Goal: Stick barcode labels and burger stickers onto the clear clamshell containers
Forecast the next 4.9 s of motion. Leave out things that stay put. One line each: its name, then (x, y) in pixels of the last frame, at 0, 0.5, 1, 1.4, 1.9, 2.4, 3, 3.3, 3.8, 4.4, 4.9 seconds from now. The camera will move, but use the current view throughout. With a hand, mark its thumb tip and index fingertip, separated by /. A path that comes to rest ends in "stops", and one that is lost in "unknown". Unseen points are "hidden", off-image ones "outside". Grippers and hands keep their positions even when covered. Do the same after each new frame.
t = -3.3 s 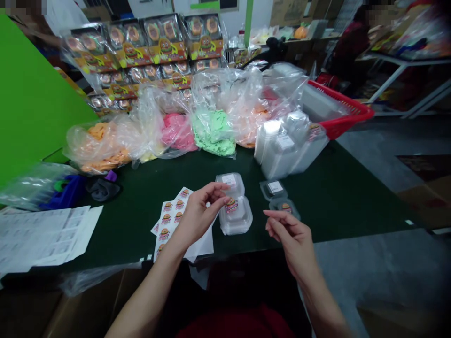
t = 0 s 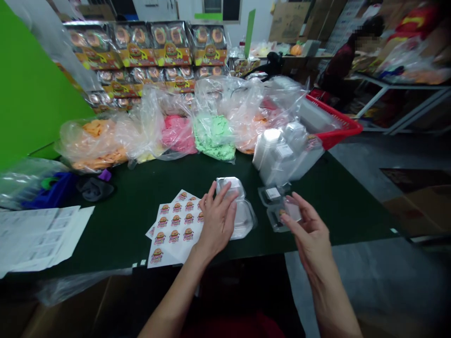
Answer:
burger sticker sheet: (178, 234) (178, 234) (183, 236) (189, 245) (188, 251) (190, 246) (185, 235) stops
clear clamshell container: (284, 205) (273, 203) (277, 208) stops
burger sticker: (157, 255) (157, 255) (158, 264) (159, 271) (156, 275) (133, 266) (166, 279) (175, 274) (233, 211) (238, 211) (236, 211)
left hand: (230, 205)/(238, 195) (216, 205)/(217, 193) (168, 255)/(178, 244) (157, 272)/(164, 267) (161, 287)/(165, 284) (127, 270)/(132, 269) (157, 287)/(159, 273) (170, 267)/(174, 270) (225, 206)/(223, 199) (235, 205)/(224, 183) (233, 206)/(228, 190)
right hand: (281, 214)/(292, 195) (266, 216)/(272, 204) (194, 294)/(190, 281) (167, 284)/(165, 282) (162, 285)/(163, 276) (164, 279)/(159, 290) (179, 268)/(171, 277) (190, 262)/(179, 273) (240, 261)/(227, 261) (272, 229)/(261, 225) (245, 220)/(233, 213)

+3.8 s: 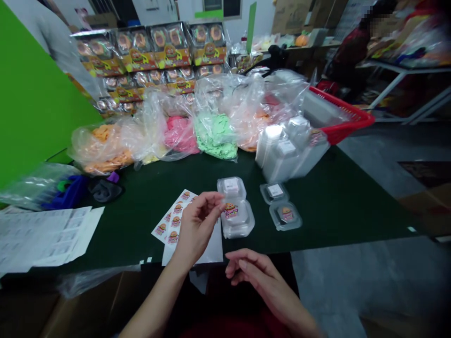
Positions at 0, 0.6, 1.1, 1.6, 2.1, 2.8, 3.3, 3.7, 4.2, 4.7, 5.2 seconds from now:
burger sticker sheet: (185, 233) (185, 233) (185, 233) (185, 233) (185, 233) (185, 233) (197, 233) (196, 249) (192, 248) (187, 243) (184, 242)
clear clamshell container: (235, 205) (235, 205) (234, 204) (235, 204) (235, 205) (283, 203) (280, 205) stops
burger sticker: (230, 209) (238, 209) (236, 209) (235, 211) (240, 213) (291, 214) (289, 215) stops
burger sticker: (189, 243) (189, 243) (189, 243) (189, 243) (189, 243) (189, 243) (189, 243) (189, 243) (189, 256) (163, 240) (194, 275)
left hand: (224, 205)/(222, 198) (235, 203)/(224, 182) (233, 205)/(228, 189) (216, 219)/(221, 208) (225, 224)/(231, 207) (221, 222)/(226, 207) (181, 231)/(184, 217) (181, 260)/(189, 244) (192, 269)/(198, 265) (163, 240)/(165, 241) (201, 286)/(208, 282)
right hand: (240, 260)/(228, 259) (272, 228)/(262, 223) (245, 218)/(233, 211) (237, 223)/(241, 201) (230, 224)/(237, 197) (282, 219)/(290, 199) (276, 231)/(278, 220) (206, 273)/(203, 269) (195, 274)/(196, 277) (195, 263)/(198, 266) (203, 272)/(207, 272)

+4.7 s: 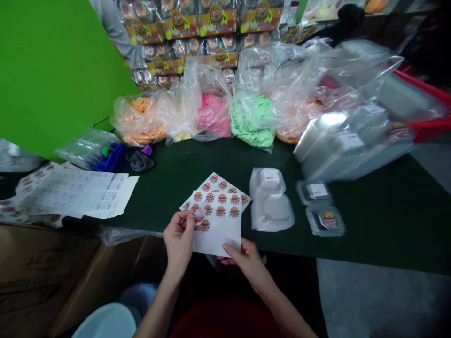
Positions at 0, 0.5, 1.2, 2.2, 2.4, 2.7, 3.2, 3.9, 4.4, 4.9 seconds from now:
burger sticker: (197, 215) (238, 253) (263, 264) (261, 265) (266, 249) (280, 216) (289, 198) (285, 203) (278, 203) (288, 204)
left hand: (195, 215)/(195, 217) (232, 268)/(242, 266) (263, 262)/(261, 254) (263, 269)/(253, 266) (264, 247)/(257, 250) (271, 212)/(265, 218) (291, 192)/(277, 178) (284, 196)/(267, 181) (265, 199)/(259, 187) (265, 215)/(266, 194)
right hand: (226, 244)/(224, 246) (238, 256)/(239, 256) (263, 263)/(266, 266) (262, 274)/(266, 276) (268, 253)/(266, 253) (305, 239)/(291, 220) (330, 223)/(316, 217) (300, 211)/(291, 201) (296, 211)/(290, 199) (271, 214)/(285, 187)

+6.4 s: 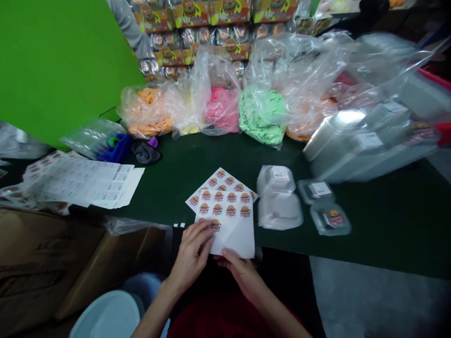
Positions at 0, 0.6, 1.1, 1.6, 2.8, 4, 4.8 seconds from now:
burger sticker sheet: (225, 222) (224, 227) (224, 231) (225, 218) stops
clear clamshell container: (278, 195) (278, 195) (278, 195) (278, 195) (278, 195) (282, 193) (329, 200)
burger sticker: (215, 225) (213, 233) (215, 236) (201, 219) (299, 200) (289, 202) (341, 216)
left hand: (211, 239)/(218, 233) (213, 241)/(216, 238) (212, 245)/(217, 246) (198, 227)/(201, 226) (298, 192)/(295, 167) (263, 198)/(265, 191) (247, 200)/(251, 194)
right hand: (224, 249)/(221, 245) (223, 247)/(226, 268) (219, 255)/(221, 269) (219, 265)/(212, 276) (350, 231)/(334, 222) (280, 208)/(293, 183) (330, 216)/(338, 194)

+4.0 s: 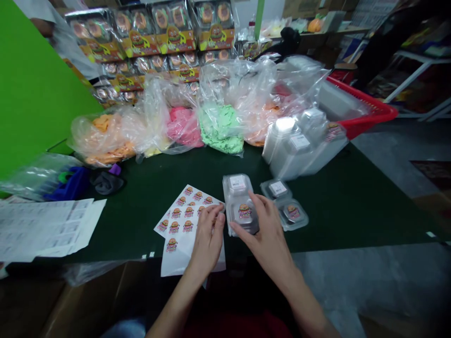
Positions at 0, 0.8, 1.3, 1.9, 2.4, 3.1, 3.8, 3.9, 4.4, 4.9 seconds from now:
burger sticker sheet: (191, 238) (191, 238) (191, 238) (192, 243) (193, 246) (197, 249) (190, 240) (187, 236) stops
clear clamshell container: (241, 203) (285, 200) (281, 202) stops
burger sticker: (245, 212) (295, 214) (291, 210) stops
burger sticker: (171, 245) (171, 245) (171, 245) (171, 245) (170, 260) (172, 257) (152, 246) (155, 242) (192, 266) (210, 226)
left hand: (221, 213)/(225, 204) (206, 218)/(212, 211) unknown
right hand: (236, 220)/(245, 194) (287, 216)/(290, 194) (279, 230)/(280, 218) (173, 275)/(175, 266) (170, 281)/(178, 304) (174, 279)/(180, 305) (167, 284)/(167, 306) (159, 306)/(161, 321) (194, 267)/(195, 270) (246, 247)/(242, 231)

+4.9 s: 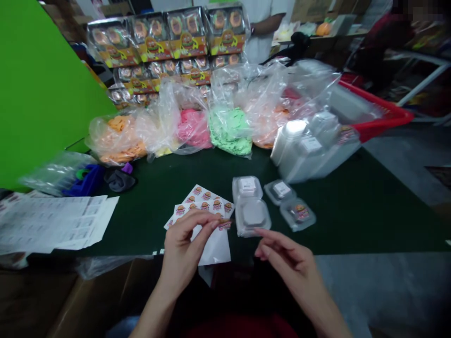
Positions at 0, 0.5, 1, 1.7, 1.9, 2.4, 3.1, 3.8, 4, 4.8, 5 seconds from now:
burger sticker sheet: (203, 234) (203, 234) (203, 234) (203, 234) (203, 234) (203, 234) (203, 234) (201, 240) (202, 259) (195, 246) (195, 244)
clear clamshell container: (251, 204) (251, 204) (249, 201) (257, 199) (265, 199) (265, 199) (296, 200) (288, 203) stops
burger sticker: (224, 223) (255, 210) (253, 209) (272, 211) (280, 213) (281, 215) (307, 214) (299, 210) stops
left hand: (218, 222)/(221, 222) (252, 204)/(243, 181) (250, 206)/(252, 189) (243, 221)/(250, 209) (247, 223)/(253, 212) (243, 209)/(240, 195) (252, 212)/(250, 202) (206, 237)/(212, 222) (208, 258)/(215, 242) (211, 242)/(216, 242) (212, 246)/(217, 244)
right hand: (260, 246)/(254, 230) (292, 223)/(285, 219) (264, 219)/(254, 208) (256, 218)/(263, 192) (262, 222)/(271, 195) (262, 219)/(268, 196) (295, 213)/(299, 195) (244, 279)/(240, 272) (227, 268)/(224, 268) (216, 250)/(214, 256) (216, 248)/(213, 253)

